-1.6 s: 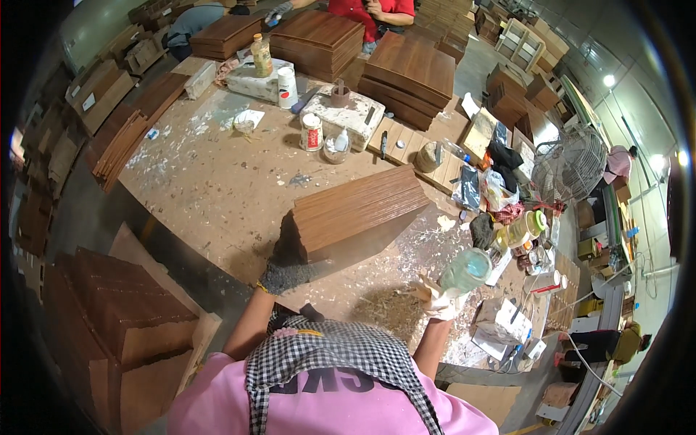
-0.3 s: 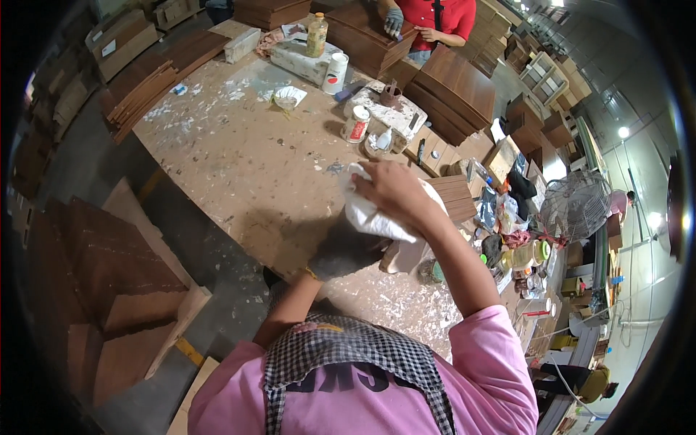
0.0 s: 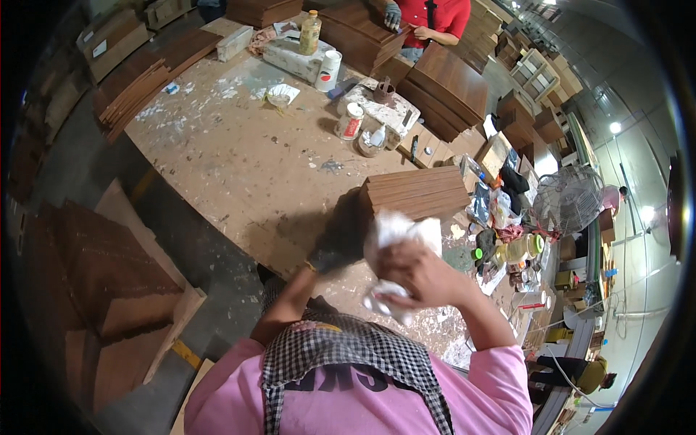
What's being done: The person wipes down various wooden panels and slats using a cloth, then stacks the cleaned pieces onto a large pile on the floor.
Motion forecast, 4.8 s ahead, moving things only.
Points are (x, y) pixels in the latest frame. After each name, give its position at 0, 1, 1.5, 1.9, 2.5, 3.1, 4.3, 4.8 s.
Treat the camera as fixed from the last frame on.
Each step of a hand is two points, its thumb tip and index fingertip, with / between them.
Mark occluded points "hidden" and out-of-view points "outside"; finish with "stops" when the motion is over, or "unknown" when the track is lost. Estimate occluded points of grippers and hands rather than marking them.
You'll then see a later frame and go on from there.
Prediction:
stack of brown wooden panels: (413, 199) (350, 207) (374, 221) (374, 213) (365, 226) (379, 227) (303, 226) (352, 225)
white cloth: (400, 248) (410, 199) (452, 204) (411, 241) (414, 237) (447, 201) (388, 215) (515, 289)
left hand: (379, 240)/(367, 193) (363, 253)/(351, 208) (349, 270)/(341, 235) (331, 245)/(334, 183) (345, 235)/(345, 182) (341, 250)/(348, 189) (313, 250)/(296, 210) (303, 254)/(288, 216)
right hand: (382, 299)/(382, 282) (411, 188)/(412, 168) (461, 190)/(453, 184) (438, 215)/(427, 210) (430, 215)/(424, 213) (459, 195)/(459, 187) (340, 234)/(349, 203) (529, 265)/(539, 268)

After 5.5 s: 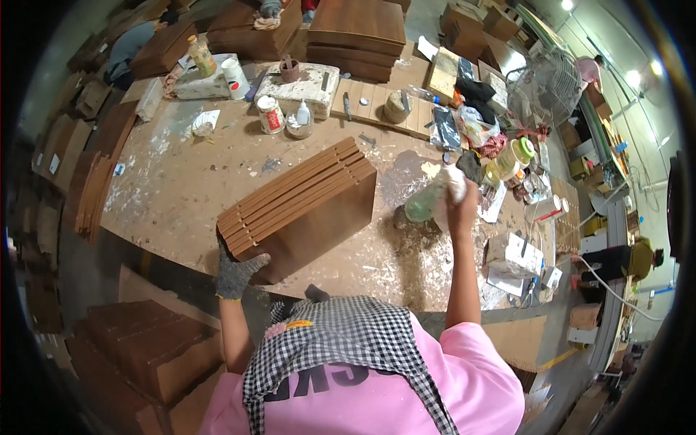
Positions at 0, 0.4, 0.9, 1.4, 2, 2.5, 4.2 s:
stack of brown wooden panels: (301, 209) (302, 210) (302, 210) (296, 210) (344, 181) (342, 182) (311, 225)
white cloth: (450, 194) (440, 233) (459, 223) (367, 183) (272, 222) (273, 222) (417, 159)
green plastic bottle: (425, 202) (490, 222) (435, 213) (406, 218) stops
left hand: (268, 259)/(233, 225) (271, 259)/(234, 224) (271, 257)/(227, 221) (273, 254)/(234, 219) (275, 248)/(252, 219) (277, 251)/(250, 220) (287, 275)/(248, 237)
right hand: (456, 191)/(469, 181) (471, 218)/(466, 209) (475, 209)/(482, 205) (360, 185)/(370, 161) (269, 246)/(263, 217) (280, 253)/(263, 225) (410, 146)/(402, 140)

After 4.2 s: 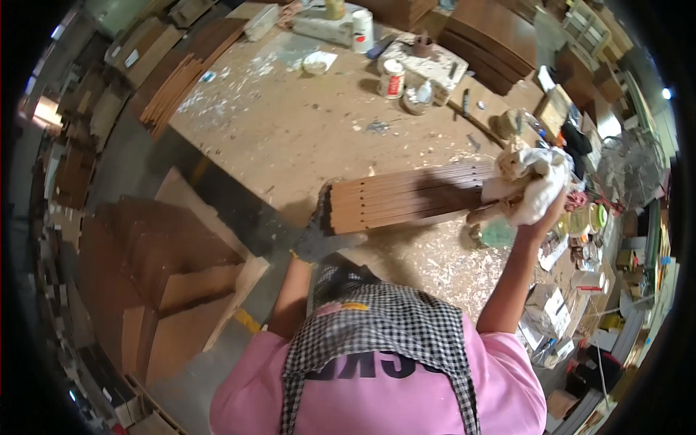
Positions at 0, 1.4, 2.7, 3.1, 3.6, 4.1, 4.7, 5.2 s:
stack of brown wooden panels: (408, 201) (440, 195) (417, 198) (415, 200) (415, 194) (451, 190) (428, 190) (397, 198)
white cloth: (527, 183) (405, 210) (503, 257) (493, 254) (534, 206) (356, 195) (385, 224) (479, 175)
green plastic bottle: (498, 234) (498, 234) (513, 237) (515, 233) (510, 227) stops
left hand: (365, 240)/(339, 187) (366, 227)/(354, 189) (374, 239)/(336, 178) (369, 245)/(332, 174) (379, 233)/(348, 176) (366, 216)/(368, 184) (370, 223)/(346, 175) (362, 234)/(334, 182)
right hand: (528, 169)/(520, 159) (439, 217)/(441, 205) (539, 253)/(539, 245) (537, 250)/(538, 246) (542, 209)/(554, 185) (348, 221)/(331, 198) (403, 241)/(392, 222) (455, 166)/(473, 165)

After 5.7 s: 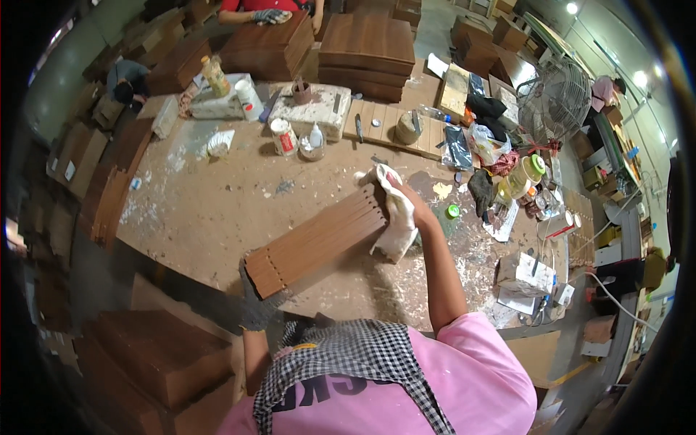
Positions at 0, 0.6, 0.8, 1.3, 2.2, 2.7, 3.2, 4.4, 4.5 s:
stack of brown wooden panels: (318, 241) (338, 227) (334, 225) (335, 223) (336, 224) (339, 224) (335, 224) (268, 256) (341, 222)
white cloth: (395, 217) (384, 209) (422, 213) (431, 232) (445, 260) (440, 217) (360, 196) (363, 212) (392, 221)
green plastic bottle: (446, 221) (446, 221) (440, 222) (426, 226) (491, 244) (432, 214) (438, 207) stops
left hand: (292, 296)/(248, 254) (350, 257)/(311, 200) (352, 247)/(312, 202) (352, 246)/(312, 203) (347, 248)/(310, 205) (344, 247)/(311, 201) (346, 251)/(316, 202) (346, 242)/(324, 210) (352, 246)/(321, 199)
right hand: (384, 181)/(376, 191) (390, 186)/(382, 184) (457, 197)/(448, 189) (442, 201)/(454, 195) (489, 235)/(479, 223) (444, 203)/(459, 193) (365, 180)/(351, 178) (350, 204)/(353, 197) (394, 202)/(395, 203)

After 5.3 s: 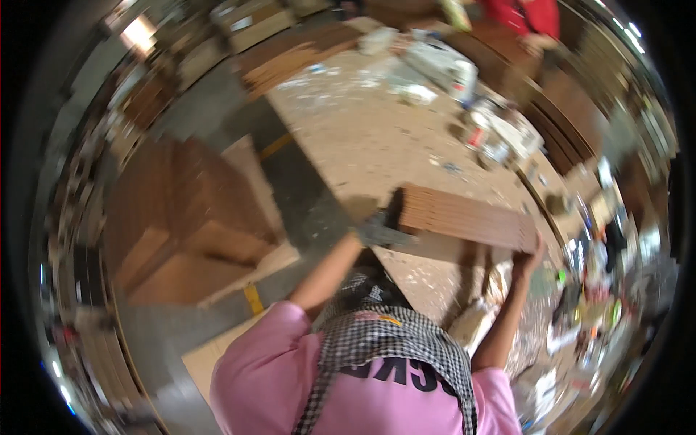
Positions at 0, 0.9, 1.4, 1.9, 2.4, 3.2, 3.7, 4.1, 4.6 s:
stack of brown wooden panels: (462, 225) (333, 197) (214, 190) (194, 205) (191, 207) (195, 213) (185, 196) (177, 201) (177, 201)
left hand: (403, 246)/(400, 192) (293, 189)/(303, 186) (196, 219)/(201, 215) (180, 232)/(189, 235) (183, 230)/(194, 237) (192, 232)/(199, 235) (170, 201)/(172, 210) (182, 163)/(185, 165) (188, 159)/(186, 166)
right hand: (540, 237)/(531, 227) (394, 149)/(385, 160) (206, 143)/(223, 148) (172, 184)/(192, 179) (176, 179)/(183, 177) (196, 184)/(196, 174) (185, 167)/(197, 167) (179, 132)/(192, 131) (183, 138)/(194, 134)

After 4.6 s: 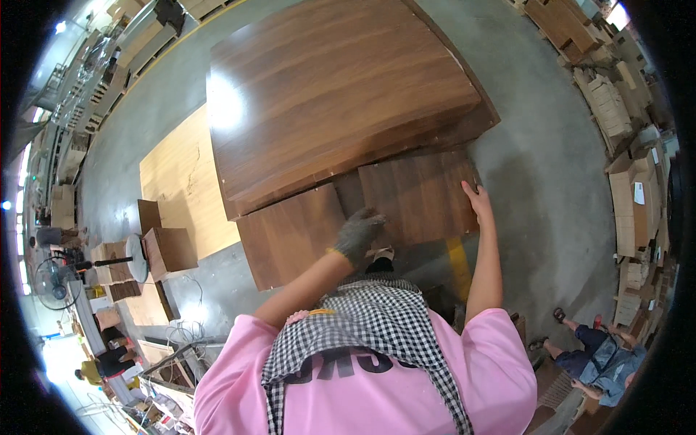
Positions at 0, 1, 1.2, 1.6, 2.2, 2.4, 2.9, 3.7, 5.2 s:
stack of brown wooden panels: (291, 235) (299, 233) (291, 236) (292, 239) (289, 233) (268, 230) (303, 229) (309, 222) (308, 235)
brown wooden panel: (419, 198) (403, 197) (403, 197) (403, 197) (403, 197) (403, 197) (403, 197) hidden hidden
brown wooden panel: hidden hidden hidden hidden hidden (338, 231) (445, 204) (410, 190) (414, 217)
left hand: (386, 235)/(382, 218) (253, 250)/(261, 252) (258, 251)/(263, 248) (258, 256)/(262, 253) (257, 254)/(258, 250) (285, 262)/(279, 251) (262, 246)/(245, 239) (270, 244)/(265, 234) (254, 285)/(274, 278)
right hand: (464, 183)/(477, 188) (355, 224)/(360, 217) (321, 249)/(327, 235) (332, 238)/(342, 220) (335, 227)/(343, 208) (390, 206)/(398, 215) (500, 175)/(497, 189) (452, 169)/(461, 159) (400, 255)/(396, 252)

